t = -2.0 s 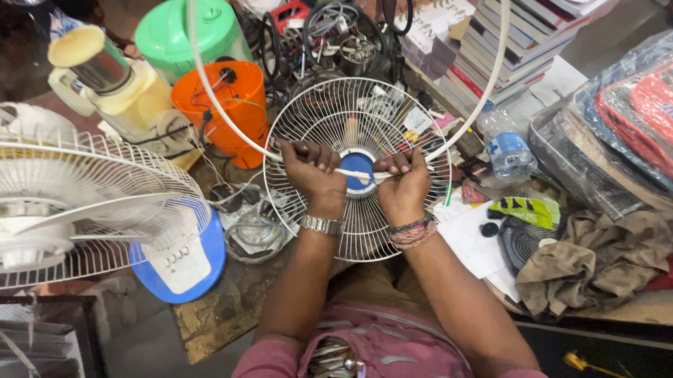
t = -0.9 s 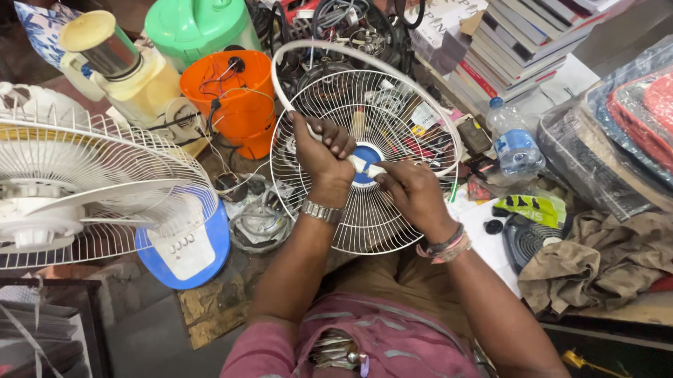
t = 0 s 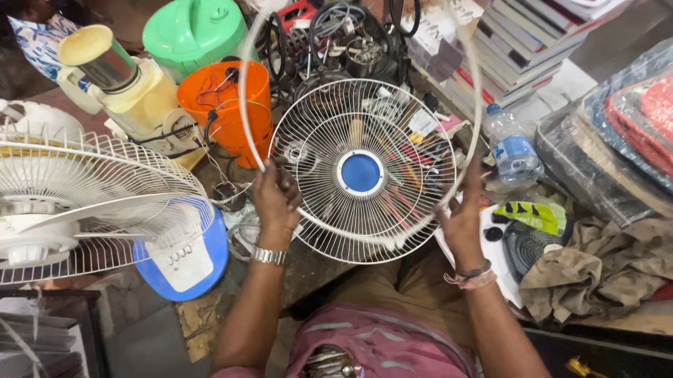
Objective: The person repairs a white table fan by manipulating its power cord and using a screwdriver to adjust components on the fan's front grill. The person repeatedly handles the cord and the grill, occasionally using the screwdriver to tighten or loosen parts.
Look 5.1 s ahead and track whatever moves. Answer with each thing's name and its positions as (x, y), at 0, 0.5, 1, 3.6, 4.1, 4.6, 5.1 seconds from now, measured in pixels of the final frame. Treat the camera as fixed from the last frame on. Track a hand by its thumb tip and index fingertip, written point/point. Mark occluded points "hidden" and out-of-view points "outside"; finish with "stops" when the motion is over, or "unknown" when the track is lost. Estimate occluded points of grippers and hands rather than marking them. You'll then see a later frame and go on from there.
white plastic fan guard ring: (391, 243) (373, 273) (366, 265) hidden (334, 216) (271, 270) (184, 334)
white table fan with blue base: (44, 226) (44, 226) (44, 226) (32, 231) (94, 215) (155, 173) (117, 200)
left hand: (265, 160)/(283, 161) (274, 179)/(264, 174) (270, 175)/(263, 171) (162, 222)/(116, 235) (173, 201)/(132, 218) (241, 263)/(243, 252) outside
right hand: (427, 200)/(474, 155) (457, 172)/(464, 160) (454, 173)/(459, 161) unknown

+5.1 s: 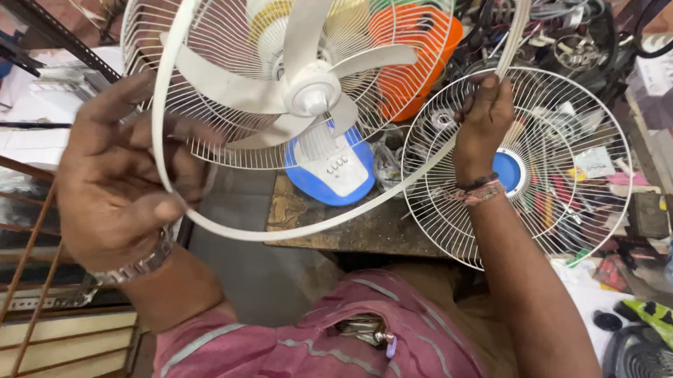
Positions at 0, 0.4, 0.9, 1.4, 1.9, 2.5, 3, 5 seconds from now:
white plastic fan guard ring: (316, 228) (314, 169) (300, 169) (293, 167) (280, 173) (302, 168) (311, 173) (297, 170)
left hand: (147, 176)/(126, 89) (136, 20)/(132, 0) (133, 46)/(134, 11) (129, 29)/outside (148, 118)/(125, 101) (224, 168)/(222, 165) (245, 171)/(246, 167) outside
right hand: (492, 82)/(474, 87) (460, 69)/(470, 45) (439, 84)/(441, 70) (427, 96)/(430, 84) (417, 114)/(416, 110) (393, 129)/(390, 129) (388, 141)/(384, 137) (438, 15)/(439, 13)

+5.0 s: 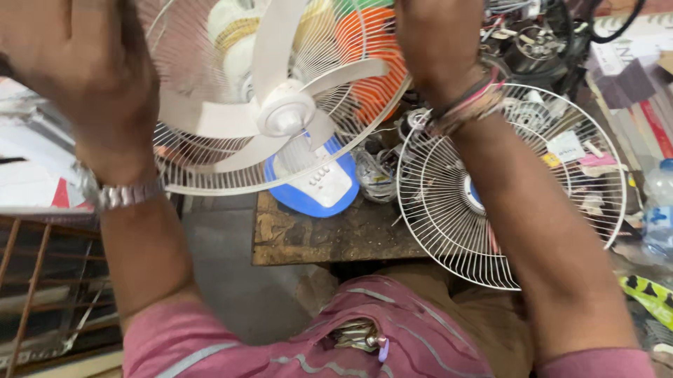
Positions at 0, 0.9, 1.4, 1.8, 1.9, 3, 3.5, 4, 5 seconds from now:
white plastic fan guard ring: (268, 186) (538, 210) (508, 214) (501, 213) (502, 212) (488, 214) (484, 217) (476, 212) (466, 222)
left hand: (119, 15)/outside (471, 200)/(511, 186) (472, 208)/(489, 192) (464, 207)/(483, 198) (462, 207)/(484, 197) (465, 207)/(467, 197) (471, 210)/(474, 209) (457, 207)/(461, 205) (453, 213)/(449, 214)
right hand: (400, 5)/(400, 4) (587, 258)/(586, 226) (545, 246)/(542, 223) (534, 243)/(532, 223) (532, 242)/(530, 221) (517, 244)/(514, 222) (503, 238)/(505, 220) (494, 234)/(499, 218) (483, 239)/(485, 224)

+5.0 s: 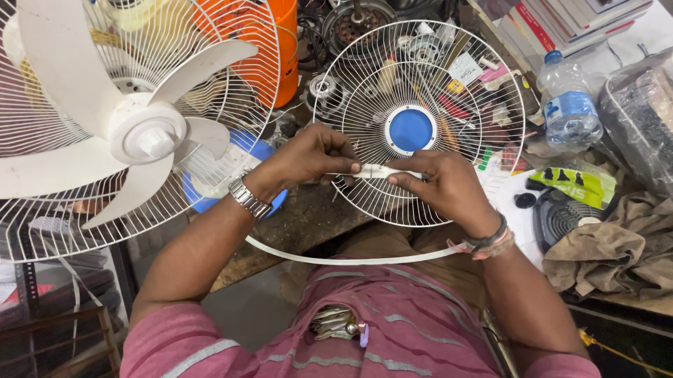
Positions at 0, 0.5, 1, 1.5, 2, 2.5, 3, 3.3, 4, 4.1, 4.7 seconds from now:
white plastic fan guard ring: (372, 171) (370, 166) (371, 163) (367, 160) (375, 162) (213, 26) (337, 102) (335, 111) (335, 97) (331, 99) (340, 85)
round wire fan grill with blue hub: (410, 130) (410, 130) (410, 130) (410, 130) (410, 130) (410, 130) (410, 130) (402, 114) (429, 92) stops
left hand: (358, 168)/(356, 169) (357, 164)/(355, 167) (358, 161)/(360, 160) (356, 160)/(356, 161) (363, 177)/(366, 169) (213, 71)/(265, 77) (312, 110)/(329, 75) (322, 125)/(325, 91) (320, 99)/(331, 74) (315, 95)/(335, 73) (332, 84)/(352, 62)
right hand: (391, 182)/(390, 166) (386, 179)/(385, 165) (386, 173)/(384, 158) (386, 170)/(380, 156) (402, 183)/(389, 154) (664, 130)/outside (514, 185)/(512, 176) (490, 155)/(484, 146) (437, 149)/(477, 124) (438, 146)/(477, 122) (499, 163)/(511, 146)

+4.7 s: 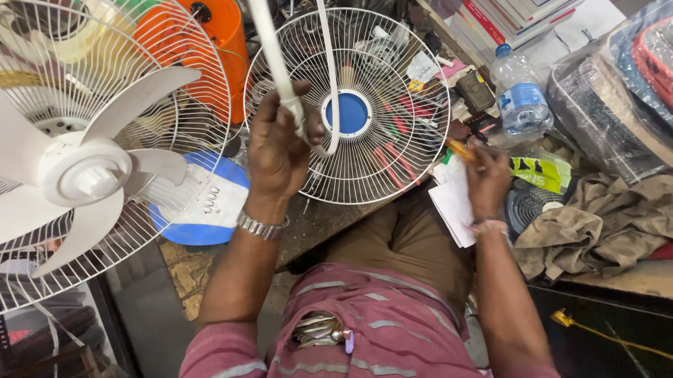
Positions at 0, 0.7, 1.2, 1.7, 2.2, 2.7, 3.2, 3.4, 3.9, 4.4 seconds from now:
white plastic fan guard ring: (293, 109) (497, 111) (437, 27) (419, 34) (412, 31) (403, 38) (403, 50) (399, 60) (397, 67) (397, 69)
orange-handled screwdriver: (459, 149) (506, 246) (462, 179) (451, 172) (446, 175) (442, 177) (430, 179) (429, 178) (436, 179) (435, 172)
left hand: (284, 110)/(303, 86) (514, 112)/(525, 98) (419, 5)/outside (405, 5)/(431, 0) (392, 1)/outside (388, 8)/(413, 10) (388, 25)/(413, 26) (386, 32)/(408, 37) (388, 39)/(407, 45) (389, 43)/(405, 49)
right hand: (467, 163)/(477, 145) (498, 264)/(491, 238) (456, 199)/(472, 171) (445, 191)/(459, 163) (444, 197)/(448, 168) (461, 182)/(420, 183) (451, 186)/(423, 180) (434, 189)/(424, 176) (440, 189)/(435, 186) (435, 192)/(435, 170)

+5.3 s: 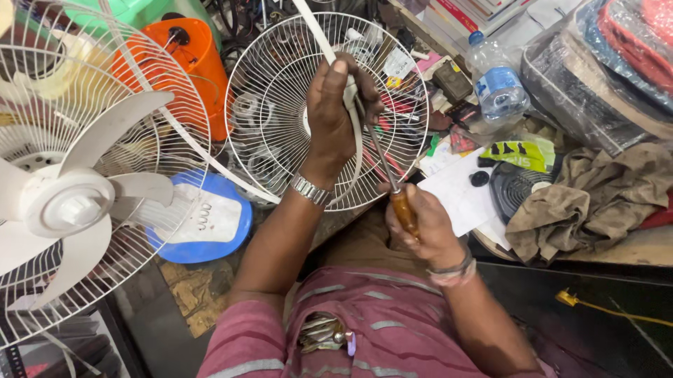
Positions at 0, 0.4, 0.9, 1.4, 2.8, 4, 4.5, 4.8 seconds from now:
white plastic fan guard ring: (349, 92) (354, 87) (350, 93) (355, 92) (361, 92) (388, 163) (393, 165) (388, 167)
orange-handled screwdriver: (396, 191) (397, 191) (393, 193) (395, 189) (419, 202) (453, 168) stops
left hand: (341, 64)/(357, 72) (337, 61)/(361, 67) (340, 68)/(360, 75) (346, 70)/(362, 70) (354, 60)/(364, 65) (349, 97)/(373, 103) (350, 90)/(363, 82) (344, 94)/(359, 92)
right hand: (411, 186)/(387, 181) (418, 186)/(385, 187) (409, 190)/(383, 191) (387, 199)/(395, 178) (414, 210)/(424, 192) (387, 182)/(384, 186) (410, 178)/(387, 179) (411, 173)/(391, 176)

